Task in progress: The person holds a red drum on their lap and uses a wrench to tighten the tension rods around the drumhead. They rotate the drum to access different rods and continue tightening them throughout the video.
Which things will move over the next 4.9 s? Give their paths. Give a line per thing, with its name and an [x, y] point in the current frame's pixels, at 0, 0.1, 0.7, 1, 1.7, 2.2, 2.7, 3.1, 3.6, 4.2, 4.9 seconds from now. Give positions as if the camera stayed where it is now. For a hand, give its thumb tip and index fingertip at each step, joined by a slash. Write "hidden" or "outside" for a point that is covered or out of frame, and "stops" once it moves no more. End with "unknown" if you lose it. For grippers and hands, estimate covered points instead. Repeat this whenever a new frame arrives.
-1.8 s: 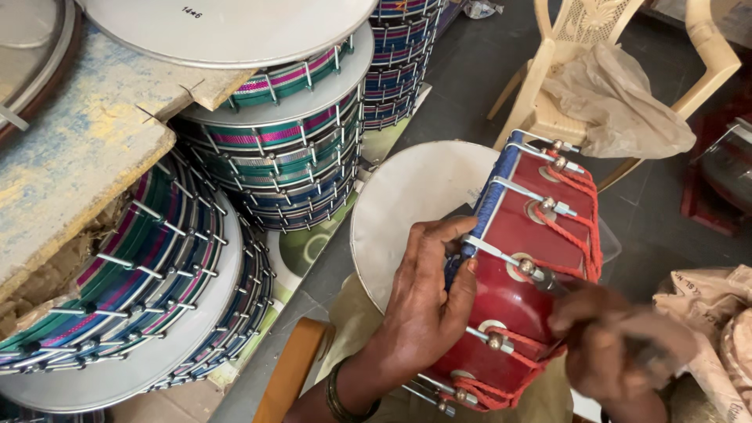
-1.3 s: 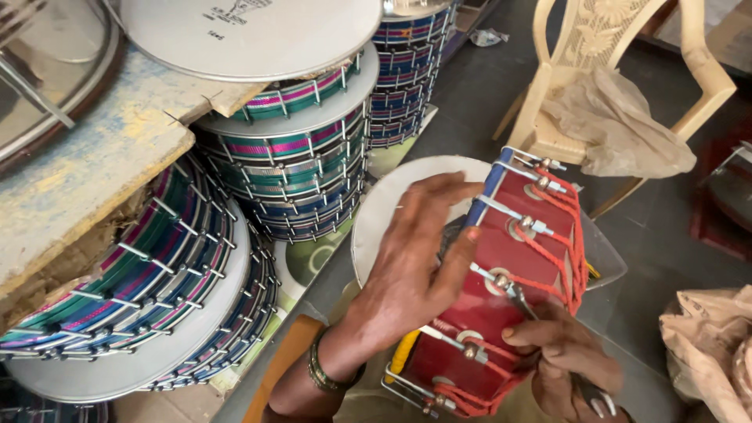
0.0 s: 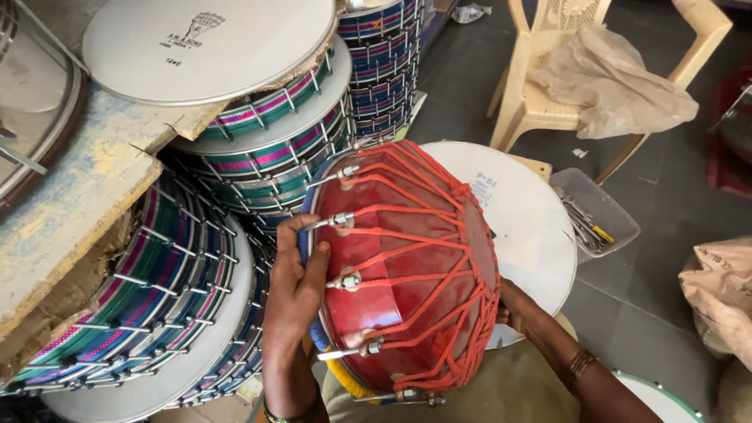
red drum with blue rim and orange ropes: [397, 270] [399, 275] [472, 244] [486, 245] [482, 248] [477, 241] [478, 254] [475, 257] [473, 248] [471, 239] [469, 227]
steel open-ended wrench: hidden hidden hidden hidden [617, 296] [582, 280] [553, 269] [573, 329] [560, 291] [548, 365] [534, 309]
left hand: [324, 245]/[319, 223] [326, 250]/[321, 228] [406, 260]/[409, 246] [425, 253]/[441, 238] [442, 270]/[459, 258] [450, 281]/[469, 268] [457, 288]/[466, 273] [454, 289]/[464, 278] [453, 283]/[458, 271] [455, 274]/[460, 265] [456, 287]/[459, 275]
right hand: [485, 279]/[487, 294] [484, 278]/[484, 293] [492, 237]/[488, 235] [490, 225]/[501, 218] [666, 285]/[649, 263] [617, 261]/[591, 275] [568, 249]/[582, 237] [584, 363]/[607, 340] [594, 293]/[601, 260] [518, 397]/[522, 378] [560, 277]/[559, 252]

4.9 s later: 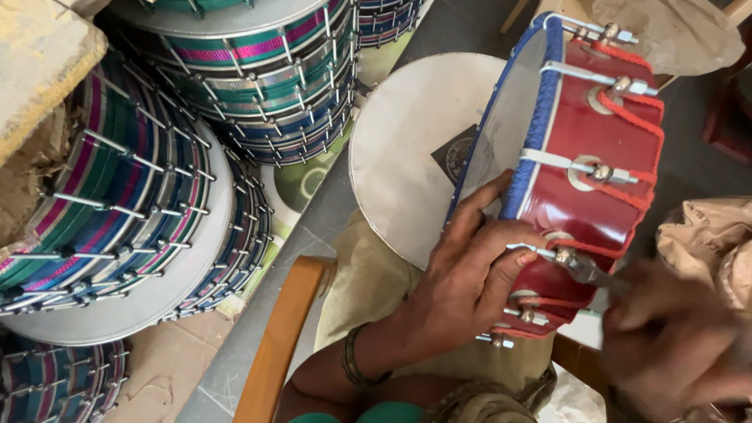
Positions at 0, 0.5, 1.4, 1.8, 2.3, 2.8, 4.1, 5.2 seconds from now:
red drum with blue rim and orange ropes: [562, 179] [572, 182] [599, 194] [590, 209] [584, 229] [569, 232] [565, 228] [573, 237]
steel open-ended wrench: [635, 296] [665, 263] [644, 331] [720, 337] [710, 262] [652, 341] [683, 339] [652, 361]
left hand: [526, 256]/[535, 241] [535, 256]/[544, 242] [557, 253]/[556, 216] [573, 223]/[578, 196] [564, 282]/[573, 252] [548, 274]/[559, 242] [541, 277]/[553, 246] [545, 290]/[565, 262]
right hand: [692, 263]/[690, 227] [722, 245]/[723, 211] [676, 367]/[710, 351] outside/[739, 356] outside/[705, 262] [716, 324]/[675, 296] [751, 388]/[661, 339] [664, 373]/[628, 341]

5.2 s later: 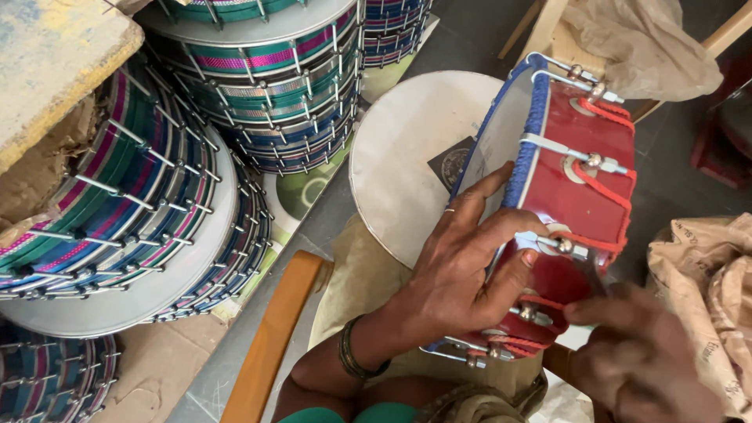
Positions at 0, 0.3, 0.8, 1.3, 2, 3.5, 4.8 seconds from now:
red drum with blue rim and orange ropes: [546, 211] [549, 216] [543, 214] [545, 215] [549, 222] stops
steel open-ended wrench: [617, 320] [640, 335] [682, 364] [649, 272] [664, 259] [686, 233] [685, 311]
left hand: [524, 259]/[540, 234] [531, 262]/[550, 239] [522, 264]/[536, 237] [522, 264]/[532, 240] [530, 263]/[536, 245] [529, 272]/[538, 252] [532, 270]/[540, 249]
right hand: [624, 325]/[598, 307] [713, 268]/[662, 257] [682, 258]/[674, 231] [670, 266]/[684, 227] [696, 255]/[697, 212] [721, 207]/[667, 221] [697, 302]/[704, 314]

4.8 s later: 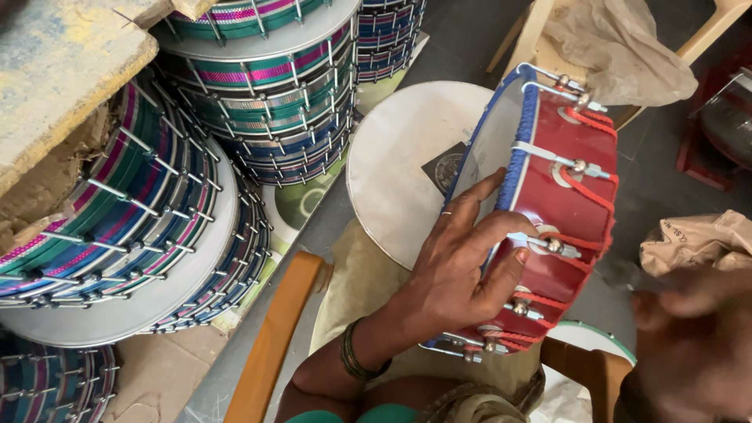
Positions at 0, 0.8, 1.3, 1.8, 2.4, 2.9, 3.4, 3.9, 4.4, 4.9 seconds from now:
red drum with blue rim and orange ropes: [535, 214] [533, 209] [540, 218] [532, 218] [536, 230] [533, 248] [534, 242] [523, 238] [516, 241] [523, 242]
steel open-ended wrench: [664, 290] [663, 304] [652, 253] [644, 238] [635, 272] [641, 270] [704, 230] [631, 182] [642, 197] [653, 212]
left hand: [520, 254]/[528, 234] [516, 252]/[524, 235] [518, 262]/[529, 242] [519, 255]/[524, 233] [518, 250]/[517, 202] [525, 209]/[532, 172] [516, 220]/[539, 190] [515, 238]/[542, 206] [512, 228]/[539, 198] [514, 230]/[540, 203]
right hand: [675, 280]/[681, 292] [683, 317]/[645, 315] [657, 238]/[689, 217] [677, 232]/[669, 226] [647, 269]/[687, 270] [662, 250]/[699, 233] outside/[694, 245] [644, 139]/[661, 115] [633, 285]/[639, 270] [662, 198]/[676, 173]

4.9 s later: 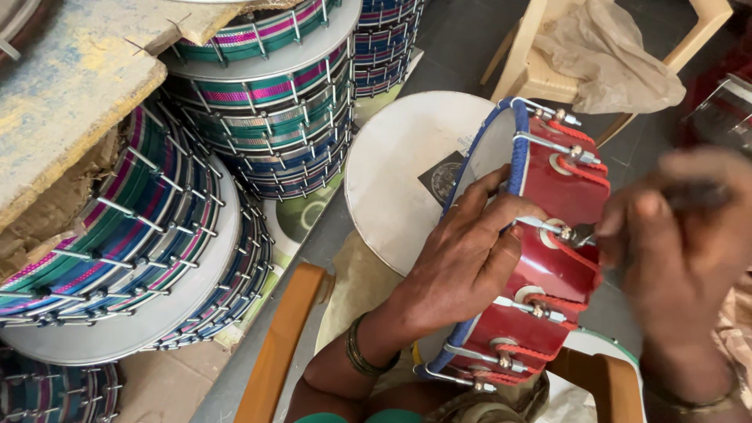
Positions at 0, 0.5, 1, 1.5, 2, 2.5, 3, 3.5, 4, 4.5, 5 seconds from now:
steel open-ended wrench: [640, 215] [633, 226] [626, 238] [651, 242] [619, 252] [655, 245] [681, 240] [648, 193] [677, 276] [645, 214] [705, 308]
right hand: [648, 201]/[660, 178] [718, 276]/[673, 279] [632, 225]/[655, 209] [712, 237]/[691, 240] [626, 251]/[636, 230] [724, 259]/[674, 265] [746, 228]/[695, 251] [672, 162]/[682, 137] [701, 296]/[679, 295] [655, 185]/[682, 152] [697, 263]/[692, 250]

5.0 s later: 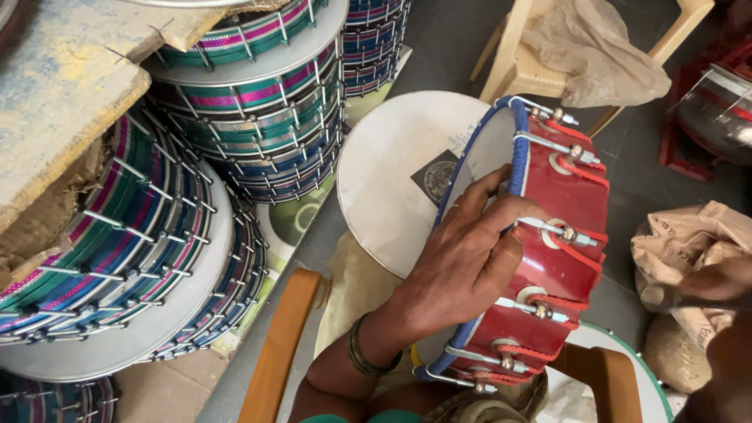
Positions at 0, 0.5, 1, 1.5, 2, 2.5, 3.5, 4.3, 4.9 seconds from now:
red drum with blue rim and orange ropes: [517, 244] [516, 240] [515, 241] [516, 247] [514, 247] [519, 250] [530, 264] [520, 273] [509, 278]
steel open-ended wrench: [705, 303] [650, 241] [630, 250] [608, 255] [614, 243] [611, 245] [634, 255] [629, 281] [627, 278]
left hand: [511, 237]/[538, 208] [513, 237]/[538, 214] [514, 240]/[539, 213] [518, 235]/[540, 204] [518, 228]/[541, 200] [530, 229]/[550, 200] [550, 249]/[571, 219] [537, 270]/[558, 235] [504, 261]/[523, 230]
right hand: [697, 259]/[691, 245] [607, 247]/[643, 197] [595, 254]/[621, 191] [586, 259]/[605, 229] [579, 243]/[588, 219] [590, 249]/[597, 218] [604, 260]/[618, 232] [597, 283]/[608, 260] [586, 268]/[594, 247]

